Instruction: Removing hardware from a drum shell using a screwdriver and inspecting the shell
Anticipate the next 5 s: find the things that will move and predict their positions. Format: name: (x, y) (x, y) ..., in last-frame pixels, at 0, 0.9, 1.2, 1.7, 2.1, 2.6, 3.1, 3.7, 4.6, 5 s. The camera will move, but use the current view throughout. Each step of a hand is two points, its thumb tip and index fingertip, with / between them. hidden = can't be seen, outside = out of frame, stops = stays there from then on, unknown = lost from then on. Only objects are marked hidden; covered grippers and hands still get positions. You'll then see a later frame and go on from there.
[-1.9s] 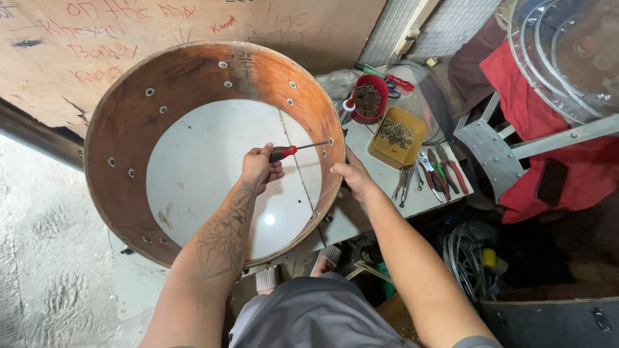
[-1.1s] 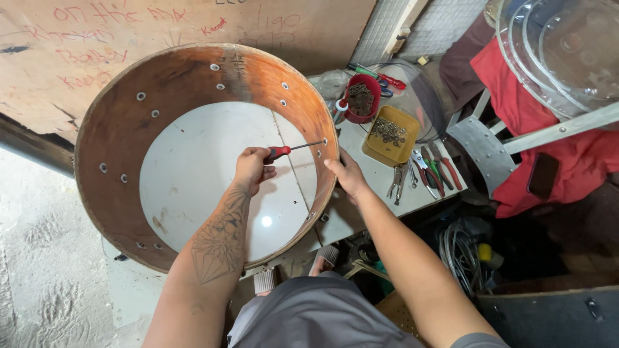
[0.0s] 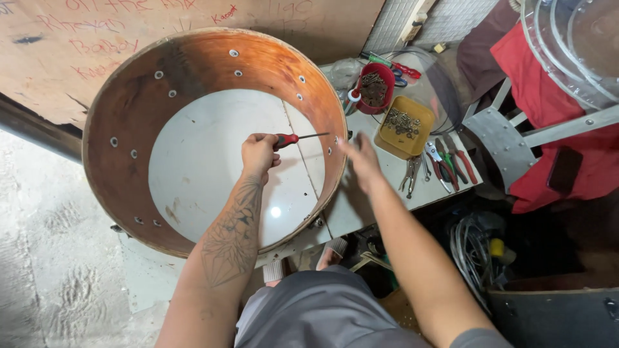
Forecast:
red and black screwdriver: (294, 138) (298, 144) (297, 144) (298, 144) (298, 144) (267, 107) (284, 125) (286, 119) (296, 128) (296, 131)
left hand: (274, 137)/(270, 139) (276, 141)/(274, 145) (266, 134)/(275, 149) (271, 136)/(272, 144) (271, 136)/(272, 144) (234, 106)/(237, 114) (253, 122)/(257, 129) (254, 113)/(258, 121) (268, 124)/(272, 132) (263, 127)/(275, 139)
right hand: (337, 137)/(361, 134) (336, 161)/(342, 144) (335, 161)/(340, 144) (335, 163)/(339, 144) (334, 160)/(341, 145) (327, 170)/(341, 140) (330, 112)/(335, 94) (339, 156)/(346, 132) (335, 148)/(337, 122) (336, 149)/(337, 122)

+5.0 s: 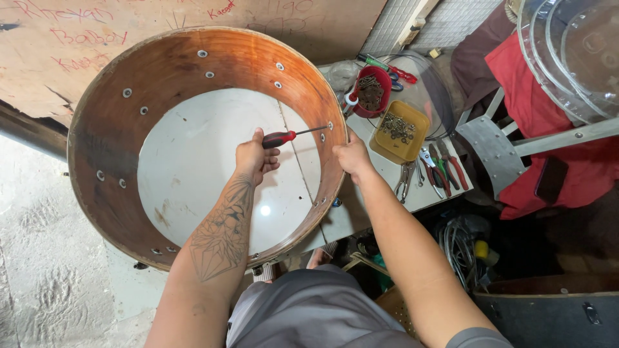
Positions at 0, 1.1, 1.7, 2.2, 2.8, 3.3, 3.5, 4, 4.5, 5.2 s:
wooden drum shell: (207, 149) (208, 149) (207, 151) (207, 151) (209, 151) (217, 150) (220, 151) (223, 151) (225, 142) (213, 146)
red and black screwdriver: (292, 135) (293, 136) (294, 138) (294, 138) (296, 137) (282, 131) (265, 127) (259, 135) (279, 129) (294, 131)
left hand: (258, 131)/(271, 143) (271, 138)/(268, 135) (268, 131)/(272, 143) (270, 134)/(271, 141) (277, 139)/(272, 135) (264, 135)/(258, 131) (254, 133)/(245, 130) (253, 143)/(252, 127) (264, 135)/(255, 120) (272, 131)/(265, 126)
right hand: (333, 155)/(334, 128) (331, 157)/(334, 129) (330, 158)/(333, 131) (332, 157)/(335, 131) (333, 159)/(335, 132) (335, 144)/(340, 131) (337, 138)/(343, 131) (313, 212)/(332, 194) (343, 134)/(360, 121) (336, 149)/(343, 123)

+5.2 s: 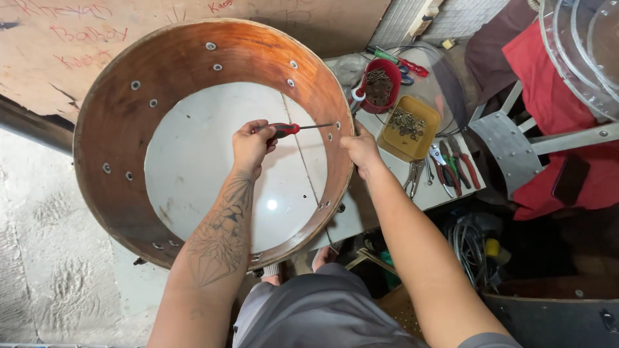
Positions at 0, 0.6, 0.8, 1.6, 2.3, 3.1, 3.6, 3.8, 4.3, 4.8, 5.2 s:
red and black screwdriver: (296, 129) (297, 131) (296, 132) (297, 134) (298, 134) (298, 132) (299, 132) (298, 132) (297, 130) (270, 122) (282, 131)
left hand: (273, 129)/(266, 124) (273, 132)/(268, 128) (273, 133)/(268, 130) (259, 128)/(274, 141) (270, 128)/(276, 141) (272, 127)/(274, 134) (272, 127)/(276, 132) (272, 128)/(275, 131) (272, 123)/(272, 129) (244, 118)/(242, 122) (258, 126)/(257, 128)
right hand: (339, 147)/(347, 120) (340, 149)/(346, 120) (340, 149)/(343, 121) (338, 142)/(347, 121) (341, 143)/(348, 125) (342, 145)/(347, 125) (340, 145)/(347, 124) (340, 145)/(347, 124) (343, 141)/(346, 135) (300, 230)/(313, 234) (342, 160)/(351, 143)

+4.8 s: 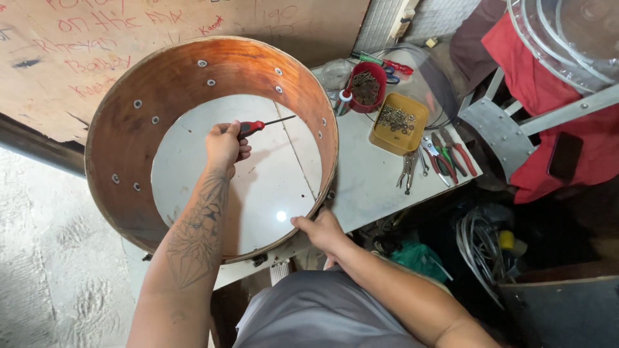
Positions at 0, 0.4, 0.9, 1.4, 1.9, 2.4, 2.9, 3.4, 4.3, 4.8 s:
red and black screwdriver: (260, 125) (271, 132) (287, 135) (287, 132) (287, 135) (287, 133) (289, 136) (289, 136) (257, 116) (263, 122)
left hand: (235, 122)/(234, 127) (248, 129)/(248, 132) (262, 136)/(265, 137) (262, 134)/(265, 136) (262, 137)/(266, 138) (257, 128)/(269, 139) (264, 132)/(271, 142) (264, 134)/(270, 142) (226, 115)/(236, 125) (236, 120)/(239, 126)
right hand: (294, 222)/(309, 227) (328, 153)/(335, 137) (325, 148)/(329, 130) (323, 147)/(329, 131) (323, 147)/(330, 131) (323, 147)/(330, 130) (323, 152)/(331, 119) (329, 154)/(335, 118) (317, 207)/(321, 210) (323, 170)/(329, 163)

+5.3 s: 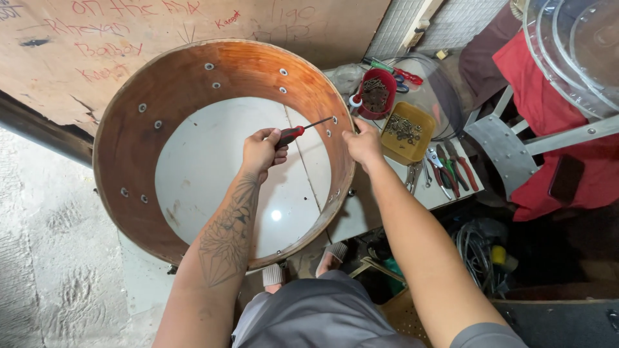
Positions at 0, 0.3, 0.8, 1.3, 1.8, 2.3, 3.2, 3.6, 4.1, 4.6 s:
red and black screwdriver: (300, 130) (299, 133) (298, 132) (299, 127) (299, 133) (301, 133) (301, 136) (301, 135) (300, 133) (263, 117)
left hand: (276, 129)/(277, 133) (276, 133)/(278, 136) (273, 129)/(278, 134) (266, 122)/(276, 130) (273, 130)/(282, 144) (277, 131)/(283, 138) (278, 135)/(282, 145) (280, 133)/(281, 140) (278, 130)/(280, 137) (238, 117)/(242, 126)
right hand: (340, 135)/(345, 120) (339, 144)/(344, 121) (338, 145)/(343, 122) (339, 144)/(344, 121) (336, 144)/(343, 122) (341, 146)/(343, 124) (340, 146)/(342, 124) (341, 149)/(343, 124) (340, 142)/(344, 124) (304, 221)/(318, 210)

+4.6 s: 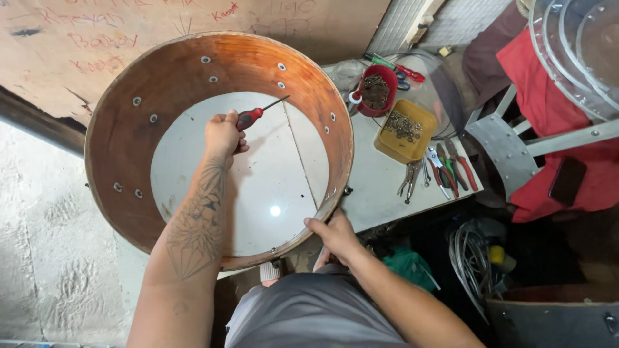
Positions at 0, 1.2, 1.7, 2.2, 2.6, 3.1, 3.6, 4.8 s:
red and black screwdriver: (258, 112) (296, 130) stops
left hand: (233, 112)/(238, 120) (271, 127)/(274, 132) (272, 127)/(276, 134) (265, 133)/(282, 153) (274, 129)/(282, 144) (282, 134)/(278, 136) (281, 131)/(276, 131) (278, 122)/(285, 143)
right hand: (297, 219)/(312, 208) (340, 146)/(346, 117) stops

